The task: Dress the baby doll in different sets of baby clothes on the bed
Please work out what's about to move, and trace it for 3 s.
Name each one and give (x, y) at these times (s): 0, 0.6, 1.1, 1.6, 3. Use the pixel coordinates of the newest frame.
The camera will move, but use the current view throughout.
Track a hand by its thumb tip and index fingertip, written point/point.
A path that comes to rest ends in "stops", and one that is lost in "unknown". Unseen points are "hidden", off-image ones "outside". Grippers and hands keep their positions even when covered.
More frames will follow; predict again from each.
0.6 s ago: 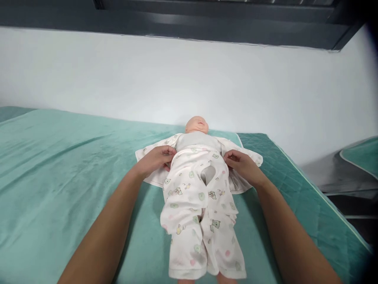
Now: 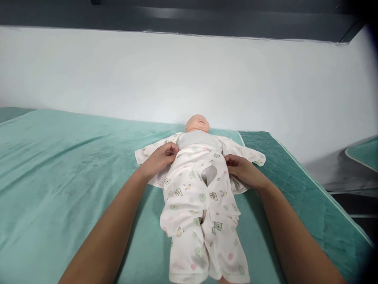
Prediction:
left hand: (178, 158)/(179, 155) (179, 152)/(181, 150) (183, 150)/(182, 149) (178, 152)/(177, 151) (185, 168)/(188, 160)
right hand: (223, 169)/(223, 167) (223, 161)/(222, 159) (218, 156)/(215, 154) (218, 164)/(216, 157) (218, 165)/(215, 156)

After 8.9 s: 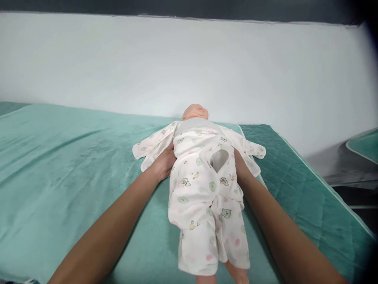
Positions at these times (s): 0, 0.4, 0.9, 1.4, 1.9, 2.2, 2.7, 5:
white printed baby pants: (208, 197) (203, 193) (202, 194) (202, 195) (201, 187) (202, 186) (201, 187) (201, 189)
left hand: (189, 149)/(189, 141) (181, 149)/(183, 144) (185, 131)/(187, 132) (202, 139)/(197, 138) (192, 123)/(189, 124) (190, 124)/(187, 125) (185, 125)/(183, 126) (173, 132)/(174, 131)
right hand: (217, 148)/(215, 146) (225, 143)/(224, 142) (212, 134)/(213, 136) (209, 135)/(208, 134) (206, 129)/(208, 138) (209, 124)/(211, 132) (207, 129)/(206, 128) unknown

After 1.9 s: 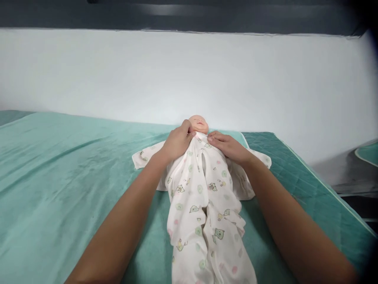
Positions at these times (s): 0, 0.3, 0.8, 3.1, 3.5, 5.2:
left hand: (194, 133)/(192, 134) (192, 134)/(190, 135) (187, 134)/(185, 135) (175, 142)/(176, 141) (168, 166)/(172, 168) (185, 159)/(186, 157)
right hand: (209, 140)/(211, 149) (212, 134)/(214, 142) (210, 139)/(209, 138) unknown

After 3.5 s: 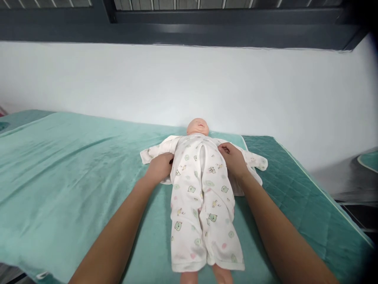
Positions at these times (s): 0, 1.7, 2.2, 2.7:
left hand: (171, 162)/(175, 165) (187, 156)/(187, 154) unknown
right hand: (220, 149)/(218, 150) (211, 162)/(210, 155) (212, 161)/(210, 156) (213, 157)/(210, 154)

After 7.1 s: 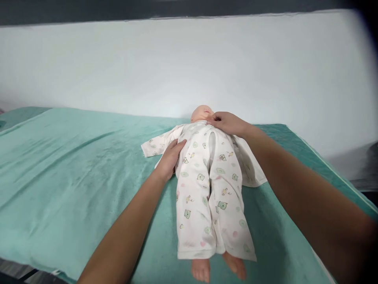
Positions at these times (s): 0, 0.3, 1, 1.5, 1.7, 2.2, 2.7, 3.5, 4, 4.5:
white printed baby pants: (210, 183) (210, 182) (213, 185) (226, 215) (220, 213) (218, 203) (217, 204) (210, 184) (207, 181) (211, 180)
white printed baby shirt: (247, 160) (247, 160) (247, 160) (247, 160) (247, 160) (247, 160) (247, 160) (247, 160) (258, 155) (258, 155)
left hand: (187, 141)/(188, 142) (187, 142)/(188, 143) (186, 255)/(193, 243) outside outside/(197, 278) outside outside/(183, 281) (182, 172)/(184, 177) (196, 178)/(197, 171) (197, 180)/(198, 175)
right hand: (208, 122)/(212, 125) (213, 120)/(215, 122) (248, 256)/(241, 243) outside outside outside outside (231, 178)/(226, 178) unknown

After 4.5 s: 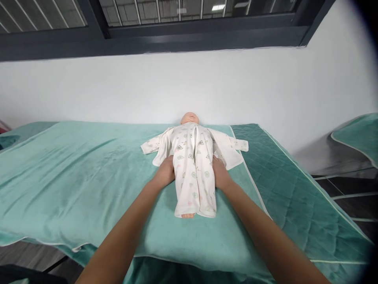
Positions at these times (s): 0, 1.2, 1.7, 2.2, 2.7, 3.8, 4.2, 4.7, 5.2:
white printed baby pants: (194, 168) (198, 169) (195, 172) (194, 176) (194, 174) (191, 174) (191, 180) stops
white printed baby shirt: (225, 146) (225, 147) (224, 148) (223, 149) (224, 151) (224, 158) (224, 158) (224, 158) (220, 151)
left hand: (184, 168)/(185, 165) (180, 165)/(183, 160) (168, 174)/(173, 175) (166, 177)/(173, 181) (161, 174)/(169, 175) (181, 230)/(185, 219) (167, 234)/(172, 224) (151, 175)/(149, 173) (147, 152)/(148, 154)
right hand: (204, 167)/(201, 161) (206, 166)/(200, 163) (203, 171)/(201, 165) (208, 179)/(206, 176) (219, 176)/(216, 182) (195, 223)/(188, 222) (194, 237)/(188, 237) (232, 171)/(234, 165) (234, 154)/(238, 157)

